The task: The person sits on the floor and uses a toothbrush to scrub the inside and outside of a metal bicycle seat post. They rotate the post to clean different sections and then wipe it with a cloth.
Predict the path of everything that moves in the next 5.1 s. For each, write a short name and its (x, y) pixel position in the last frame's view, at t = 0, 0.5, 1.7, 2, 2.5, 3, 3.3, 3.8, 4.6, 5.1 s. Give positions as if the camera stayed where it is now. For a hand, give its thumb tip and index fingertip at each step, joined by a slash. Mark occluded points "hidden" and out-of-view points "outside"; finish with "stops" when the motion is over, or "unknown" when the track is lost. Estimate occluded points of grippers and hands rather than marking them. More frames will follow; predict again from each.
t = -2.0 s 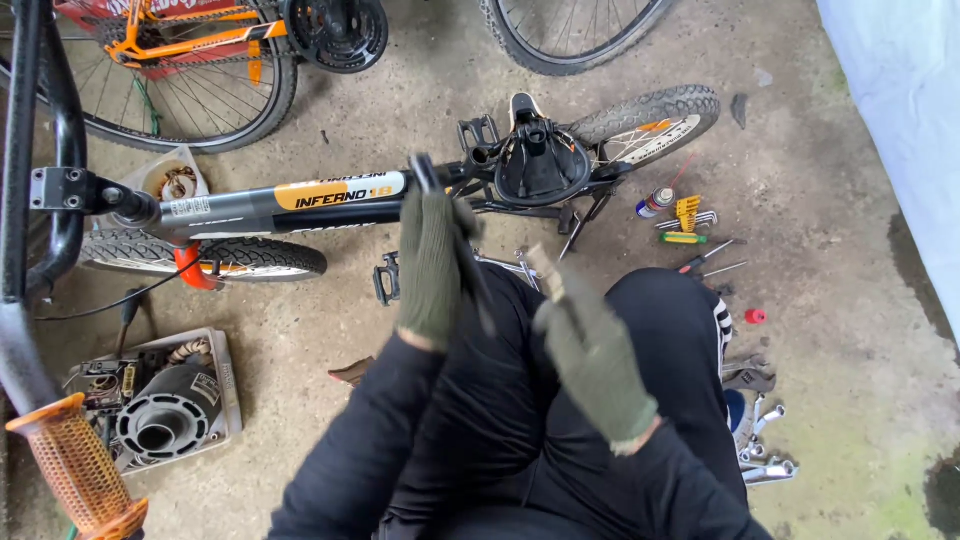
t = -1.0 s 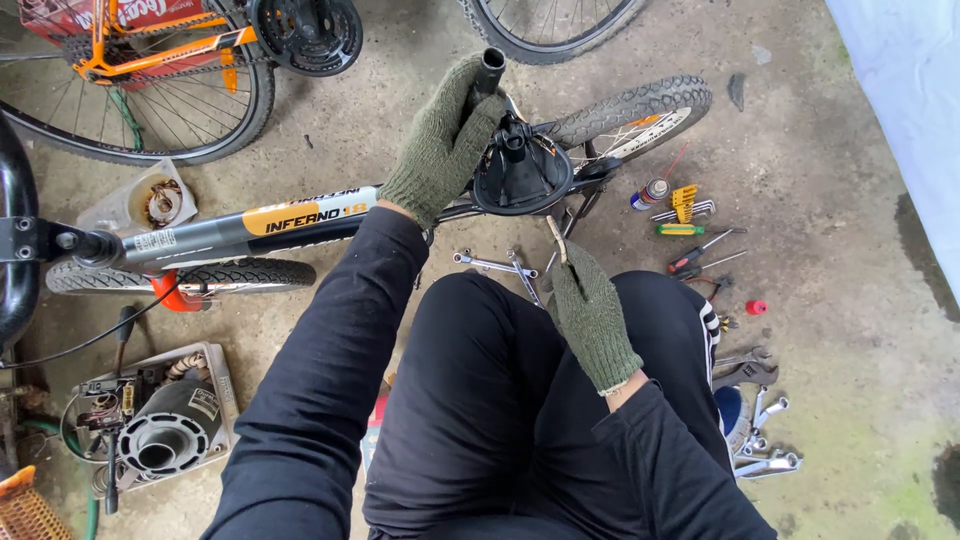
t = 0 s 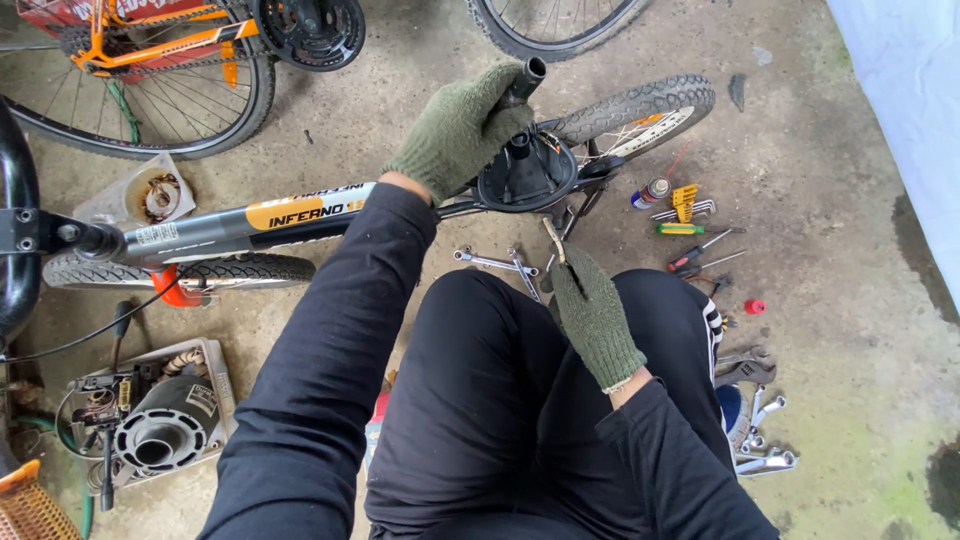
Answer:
dark metal seat post: (510, 99) (510, 97) (518, 316) (514, 320) (504, 325) (498, 335) (488, 356) stops
folded beige abrasive scrubbing strip: (555, 240) (552, 242) (603, 270) (579, 275) (524, 281) (519, 283) (513, 293) (515, 284) (503, 280) (502, 288)
left hand: (527, 117)/(524, 81) (525, 114)/(523, 76) (525, 330)/(494, 277) (546, 324)/(534, 271) (524, 308)/(513, 268) (517, 308)/(515, 274) (509, 298)/(520, 282) (493, 289)/(509, 278) (467, 271)/(499, 300) (465, 285)/(501, 302)
right hand: (559, 276)/(551, 252) (556, 276)/(552, 254) (549, 314)/(555, 278) (574, 319)/(578, 259) (533, 317)/(534, 273) (534, 319)/(535, 285) (521, 316)/(531, 322) (518, 316)/(526, 299) (527, 324)/(513, 288) (529, 332)/(500, 280)

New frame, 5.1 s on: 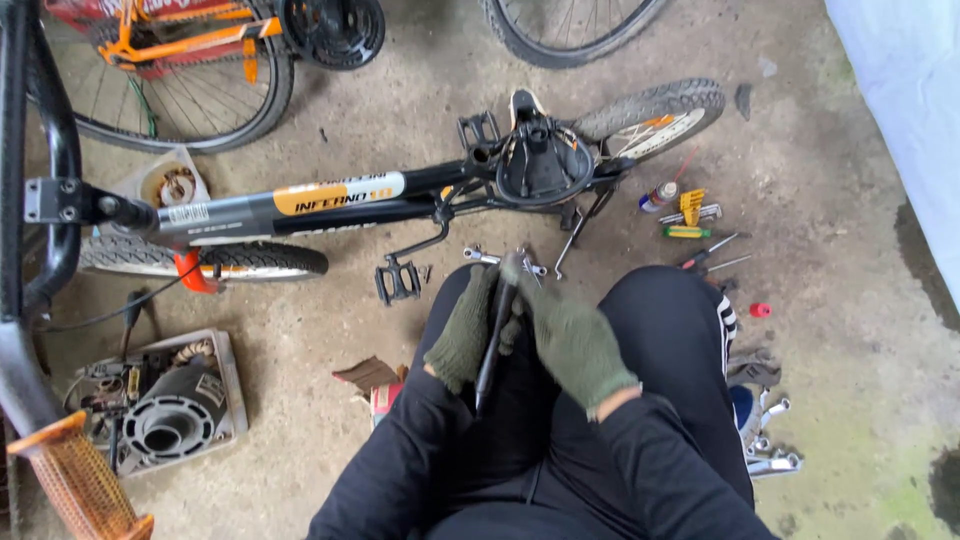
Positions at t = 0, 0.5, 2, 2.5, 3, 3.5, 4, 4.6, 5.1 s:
dark metal seat post: (495, 333) (498, 334) (500, 339) (506, 337) (518, 322) (510, 332) (508, 331) (497, 339) (507, 336)
folded beige abrasive scrubbing strip: (513, 267) (512, 275) (521, 262) (525, 263) (537, 267) (541, 277) (537, 253) (522, 259) (517, 284)
left hand: (476, 267)/(510, 285) (473, 258)/(511, 274) (467, 268)/(512, 281) (518, 294)/(521, 262) (539, 306)/(526, 265) (531, 303)/(520, 261) (525, 292)/(526, 259) (506, 281)/(517, 261) (535, 309)/(522, 261)
right hand: (538, 310)/(511, 258) (528, 322)/(507, 281) (535, 300)/(515, 250) (543, 305)/(525, 254) (531, 301)/(537, 285) (538, 312)/(535, 275) (522, 280)/(527, 255) (539, 300)/(524, 254) (533, 304)/(542, 305)

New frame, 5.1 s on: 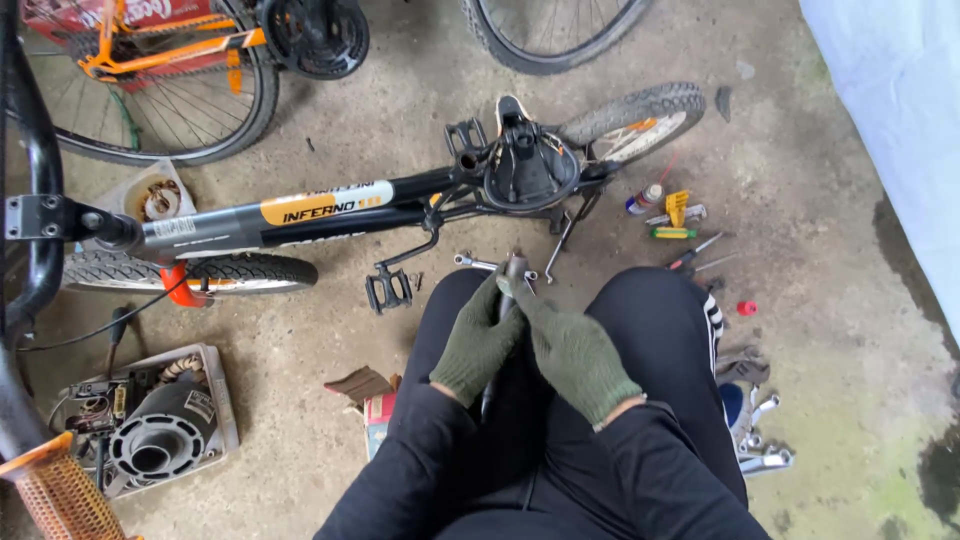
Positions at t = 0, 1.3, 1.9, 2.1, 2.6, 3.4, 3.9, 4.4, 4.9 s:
dark metal seat post: (499, 336) (490, 350) (483, 346) (482, 340) (481, 340) (486, 338) (482, 341) (484, 346) (499, 339)
folded beige abrasive scrubbing strip: (509, 283) (507, 275) (501, 270) (496, 267) (508, 255) (500, 282) (509, 256) (495, 274) (510, 273)
left hand: (526, 308)/(513, 261) (502, 295)/(511, 287) (494, 280)/(508, 308) (489, 275)/(502, 292) (485, 283)/(503, 281) (483, 274)/(501, 273) (486, 284)/(504, 279) (481, 286)/(498, 290) (514, 287)/(514, 267)
right hand: (524, 303)/(534, 304) (517, 299)/(518, 308) (504, 297)/(499, 280) (508, 305)/(498, 293) (512, 281)/(509, 266) (525, 317)/(489, 283) (529, 293)/(512, 254) (512, 319)/(488, 272) (526, 316)/(507, 262)

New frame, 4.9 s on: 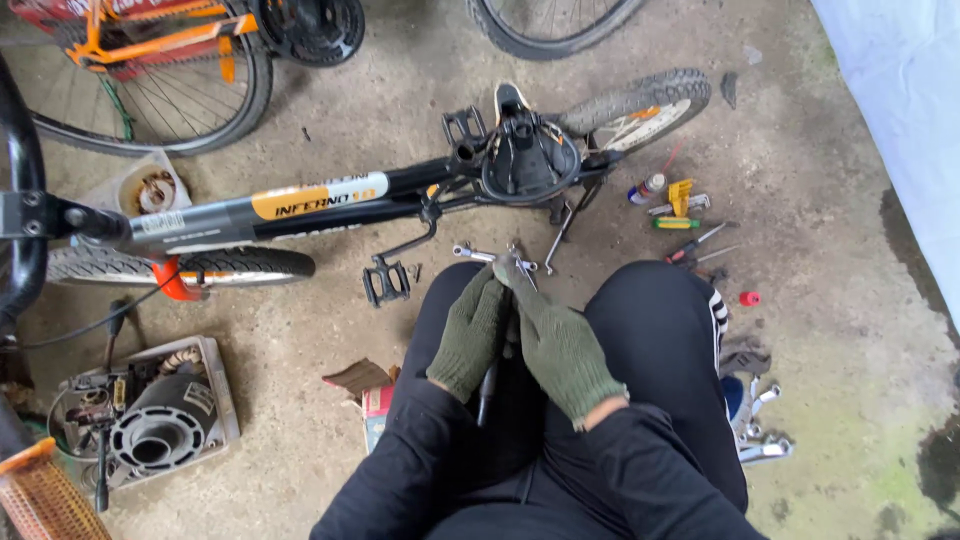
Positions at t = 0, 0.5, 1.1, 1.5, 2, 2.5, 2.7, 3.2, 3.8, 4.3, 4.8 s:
dark metal seat post: (495, 339) (507, 333) (491, 341) (492, 344) (471, 347) (483, 332) (482, 334) (471, 342) (476, 340) stops
folded beige abrasive scrubbing strip: (506, 272) (525, 249) (506, 263) (504, 268) (498, 264) (502, 268) (491, 265) (497, 266) (506, 267) (510, 274) (516, 273)
left hand: (509, 286)/(510, 266) (527, 285)/(522, 255) (495, 274)/(512, 278) (493, 278)/(506, 276) (475, 273)/(500, 270) (482, 274)/(489, 258) (484, 262)/(503, 277) (469, 277)/(495, 276) (469, 286)/(494, 296) (501, 292)/(504, 274) (488, 280)/(502, 263)
right hand: (521, 315)/(502, 261) (535, 309)/(522, 257) (520, 303)/(503, 255) (510, 308)/(498, 274) (515, 287)/(504, 261) (522, 307)/(501, 262) (512, 306)/(500, 271) (500, 289)/(500, 279) (511, 279)/(516, 285) (527, 293)/(533, 284) (525, 293)/(512, 266)

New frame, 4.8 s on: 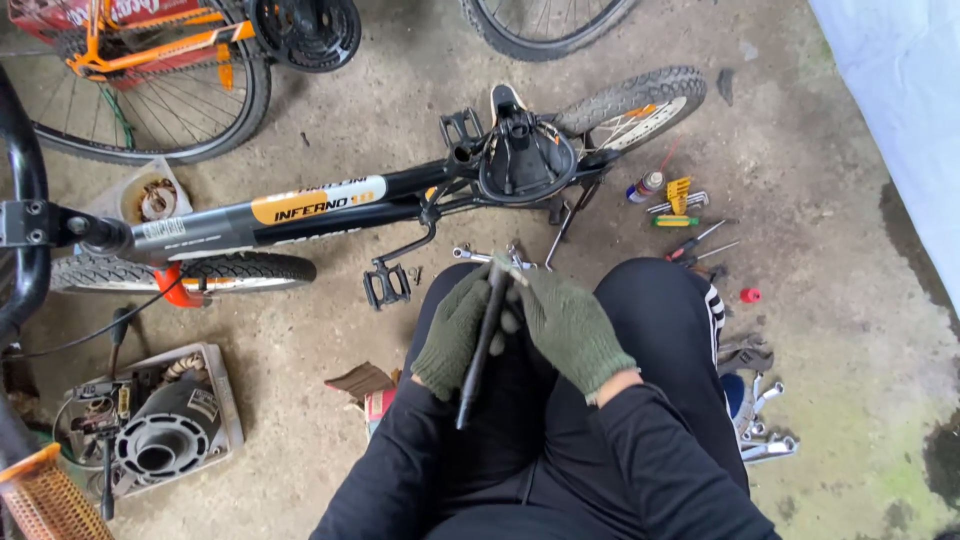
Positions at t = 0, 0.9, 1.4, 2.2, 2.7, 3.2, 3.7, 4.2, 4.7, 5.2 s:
dark metal seat post: (482, 342) (475, 344) (478, 348) (511, 305) (460, 304) (456, 310) stops
left hand: (487, 280)/(500, 263) (484, 290)/(501, 280) (484, 283)/(504, 281) (534, 324)/(522, 270) (490, 303)/(487, 263) (497, 301)/(494, 264) stops
right hand: (524, 293)/(511, 266) (540, 292)/(523, 267) (522, 302)/(523, 282) (545, 317)/(542, 269) (501, 301)/(506, 305) (528, 322)/(516, 276) (529, 320)/(516, 269) (532, 300)/(533, 257) (525, 311)/(513, 265) (518, 304)/(509, 257)

